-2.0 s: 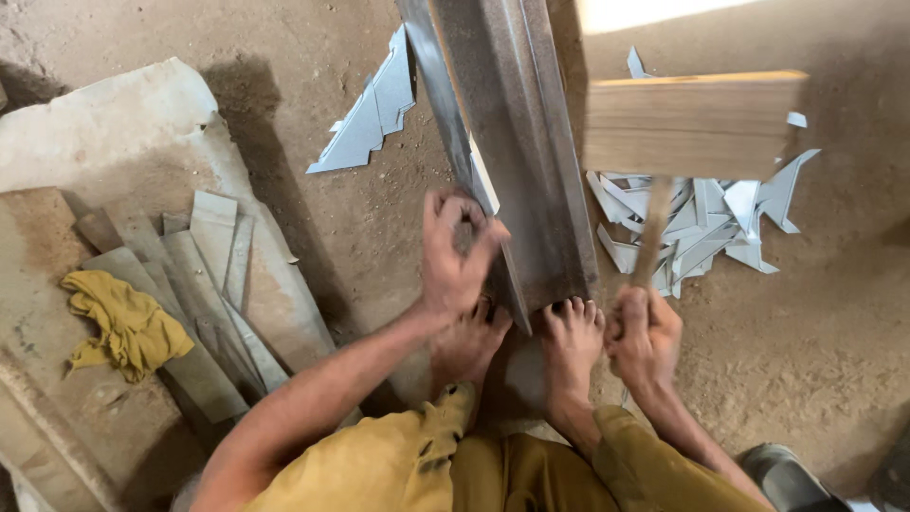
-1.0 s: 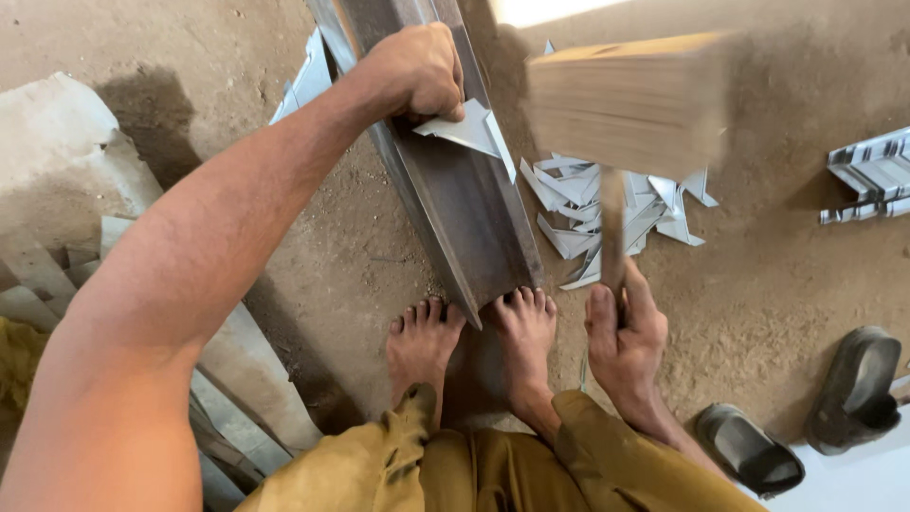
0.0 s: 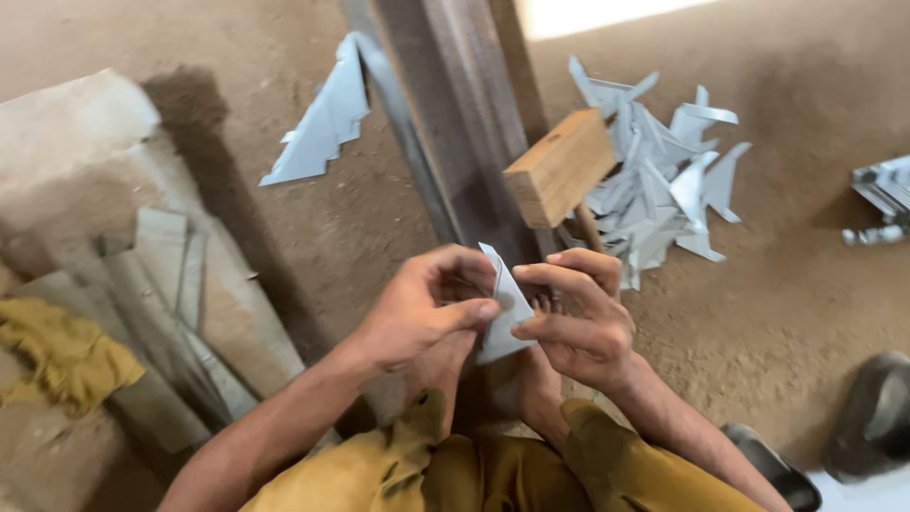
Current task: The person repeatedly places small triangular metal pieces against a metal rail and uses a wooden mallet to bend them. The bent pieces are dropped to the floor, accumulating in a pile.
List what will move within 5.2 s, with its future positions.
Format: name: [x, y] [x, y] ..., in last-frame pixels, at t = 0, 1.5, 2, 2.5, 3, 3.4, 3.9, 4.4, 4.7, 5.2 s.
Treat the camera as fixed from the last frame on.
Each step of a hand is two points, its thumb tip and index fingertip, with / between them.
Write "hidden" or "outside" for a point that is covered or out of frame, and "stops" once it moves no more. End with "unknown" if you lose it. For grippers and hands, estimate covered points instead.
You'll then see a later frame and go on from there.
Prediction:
wooden mallet: [560, 168] [584, 139] [739, 166] [572, 105] [698, 144] [610, 79] [718, 78] [604, 108] [612, 104] [728, 147]
triangular sheet metal piece: [503, 310] [414, 159] [415, 160] [415, 157] [423, 145] [419, 143] [512, 131] [510, 136] [508, 136] hidden
left hand: [493, 300]/[489, 285] [398, 153]/[388, 150] [398, 151]/[383, 148] [404, 142]/[392, 141] [434, 152]/[397, 115] [434, 151]/[392, 114] [486, 185]/[498, 158] [479, 190]/[487, 163] [480, 192]/[486, 171] [527, 218]/[553, 182]
right hand: [525, 316]/[521, 316] [599, 289]/[589, 309] [628, 305]/[603, 298] [570, 253]/[556, 277] [579, 280]/[562, 288] [578, 249]/[562, 275] [637, 258]/[640, 223] [606, 269]/[615, 238] [611, 268]/[618, 239] [645, 294]/[648, 263]

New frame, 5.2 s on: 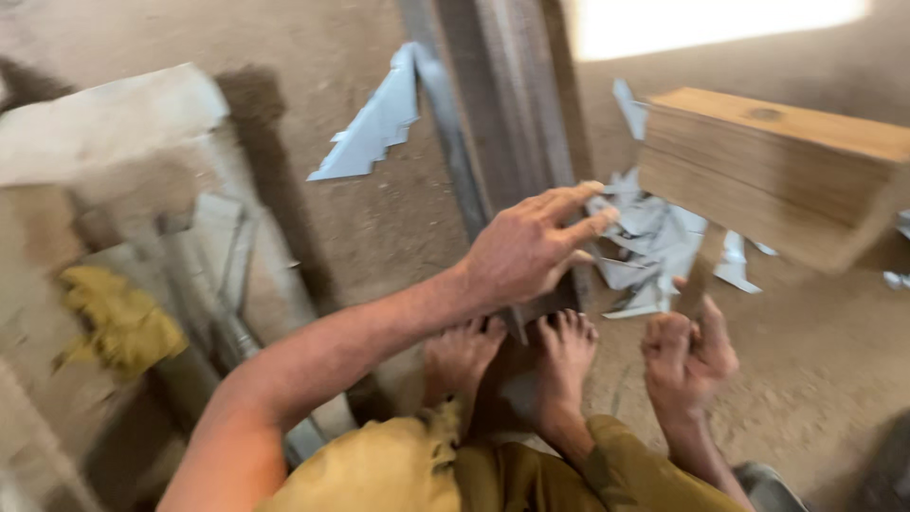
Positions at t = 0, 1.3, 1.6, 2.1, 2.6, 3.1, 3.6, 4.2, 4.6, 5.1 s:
wooden mallet: [775, 174] [623, 151] [578, 167] [821, 221] [819, 285] [590, 133] [834, 143] [666, 138] [746, 128] [622, 141]
triangular sheet metal piece: hidden [470, 203] [472, 207] [472, 201] [474, 198] [475, 192] [478, 186] [477, 182] [547, 150] [527, 151]
left hand: [567, 227]/[596, 194] [472, 200]/[472, 182] [471, 201]/[471, 180] [473, 200]/[471, 183] [470, 199]/[466, 182] [468, 200]/[459, 185] [475, 195]/[455, 180] [493, 215]/[473, 222] [532, 122]/[528, 93] [525, 135]/[524, 118]
right hand: [677, 313]/[682, 282] [625, 308]/[621, 280] [609, 286]/[605, 277] [740, 367]/[697, 336] [673, 331]/[646, 320] [613, 276]/[597, 295] [714, 299]/[657, 304] [619, 282]/[603, 299] [684, 297]/[693, 264] [633, 298]/[641, 266]

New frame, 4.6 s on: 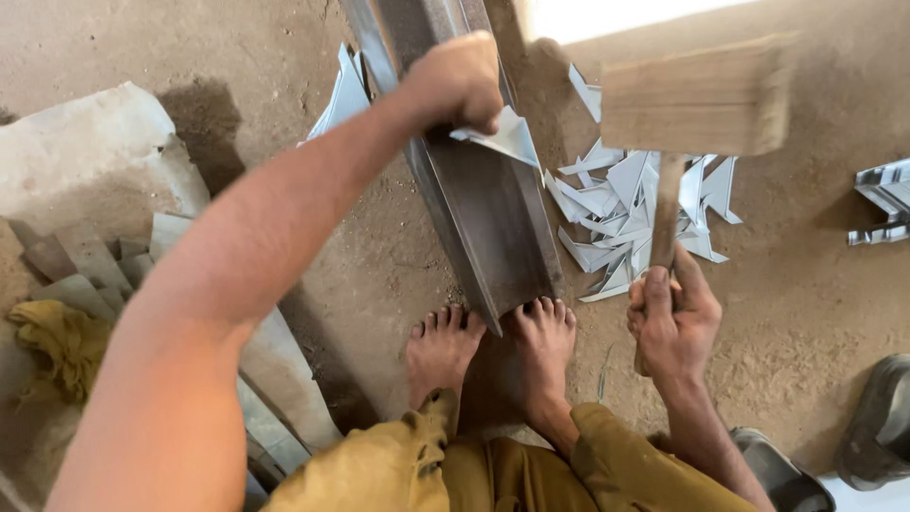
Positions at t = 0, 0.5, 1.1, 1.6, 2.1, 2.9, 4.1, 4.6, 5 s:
wooden mallet: [692, 100] [576, 123] [594, 141] [575, 162] [574, 165] [563, 195] [579, 121] [720, 97] [580, 118]
triangular sheet metal piece: [506, 138] [487, 141] [495, 142] [526, 291] [424, 163] [414, 160] [418, 161] [427, 158] [430, 160]
left hand: [488, 112]/[481, 83] [483, 126]/[481, 109] [482, 124]/[480, 106] [513, 318]/[504, 294] [410, 167]/[412, 160] [398, 156]/[402, 160] [402, 147]/[414, 145] [413, 140]/[394, 117] [435, 167]/[399, 140]
right hand: [651, 270]/[657, 238] [602, 277]/[608, 245] [597, 281]/[606, 251] [542, 308]/[528, 301] [607, 274]/[629, 255] [583, 300]/[592, 294] [585, 274]/[580, 297] [645, 270]/[618, 286] [589, 267]/[569, 283]

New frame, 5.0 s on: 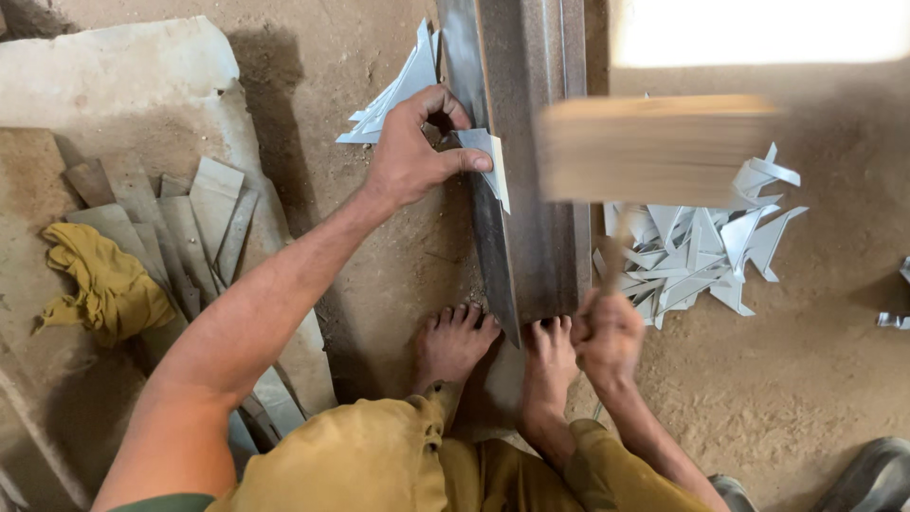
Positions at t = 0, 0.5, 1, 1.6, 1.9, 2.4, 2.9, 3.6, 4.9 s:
wooden mallet: [651, 151] [591, 139] [773, 150] [671, 181] [696, 172] [654, 181] [609, 214] [626, 189] [583, 174]
triangular sheet metal piece: [488, 159] [486, 156] [587, 175] [571, 177] [570, 175] [568, 175] hidden hidden hidden
triangular sheet metal piece: hidden hidden hidden hidden hidden hidden [417, 76] [484, 206] [475, 218]
left hand: [492, 168]/[461, 132] [493, 166]/[463, 126] [549, 204]/[565, 185] [528, 222]/[536, 206] [526, 221]/[538, 198] [529, 221]/[538, 197] [415, 111]/[399, 60] [485, 210]/[489, 181] [481, 204]/[491, 175]
right hand: [622, 298]/[594, 308] [593, 287]/[574, 312] [671, 311]/[680, 279] [634, 323]/[647, 295] [643, 316]/[654, 291] [643, 320]/[652, 298] [603, 336]/[610, 309] [616, 332]/[621, 309] [603, 319]/[604, 327]

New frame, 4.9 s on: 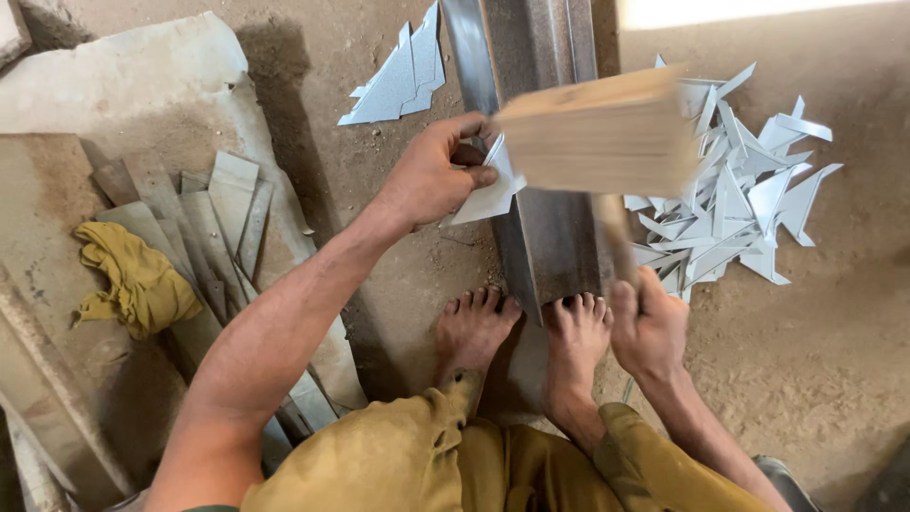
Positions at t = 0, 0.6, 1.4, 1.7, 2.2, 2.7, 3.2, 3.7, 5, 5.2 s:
wooden mallet: [597, 135] [803, 218] [596, 143] [626, 118] [788, 114] [688, 116] [665, 131] [664, 151] [575, 186] [652, 173]
triangular sheet metal piece: [489, 189] [500, 165] [502, 160] [501, 162] [578, 123] [573, 125] [567, 126] [584, 281] [469, 141] [485, 146]
left hand: [494, 174]/[503, 144] [492, 175]/[484, 159] [504, 177]/[479, 161] [510, 171]/[487, 176] [557, 94]/[546, 83] [552, 106]/[553, 92] [544, 100]/[557, 95] [550, 315]/[559, 277] [464, 140]/[472, 141] [466, 141]/[472, 142]
right hand: [627, 285]/[628, 295] [666, 306]/[640, 303] [616, 292]/[609, 312] [611, 285]/[598, 310] [695, 300]/[709, 265] [660, 301]/[672, 269] [650, 298]/[666, 268] [592, 313]/[585, 311] [630, 308]/[641, 313] [637, 300]/[643, 311]

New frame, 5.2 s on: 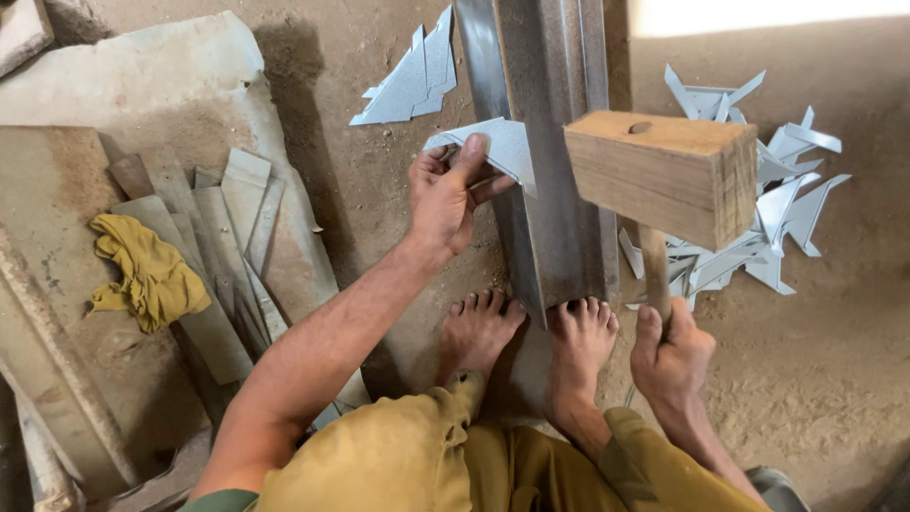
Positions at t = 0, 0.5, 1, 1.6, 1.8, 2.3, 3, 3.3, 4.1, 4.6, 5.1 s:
wooden mallet: [661, 176] [854, 255] [602, 146] [802, 136] outside [607, 150] [721, 109] [676, 138] [689, 165] [742, 193] [681, 188]
triangular sheet metal piece: [496, 146] [500, 143] [492, 141] [506, 140] [513, 143] [503, 135] [611, 148] [590, 165] [594, 154] hidden hidden
left hand: [478, 142]/[484, 142] [482, 134]/[486, 136] [487, 132]/[494, 131] [486, 123]/[475, 109] [513, 138]/[492, 98] [517, 149]/[487, 118] [590, 163]/[602, 139] [550, 203]/[564, 184] [550, 202]/[566, 176] [484, 99]/[488, 71] [470, 151]/[475, 136]
right hand: [644, 303]/[649, 315] [700, 318]/[685, 312] [639, 290]/[638, 290] [682, 298]/[654, 312] [781, 369]/[727, 339] [638, 286]/[618, 305] [677, 279]/[676, 254] [673, 296]/[677, 267] [670, 299]/[678, 275] [666, 322]/[665, 297] [654, 325]/[654, 294]

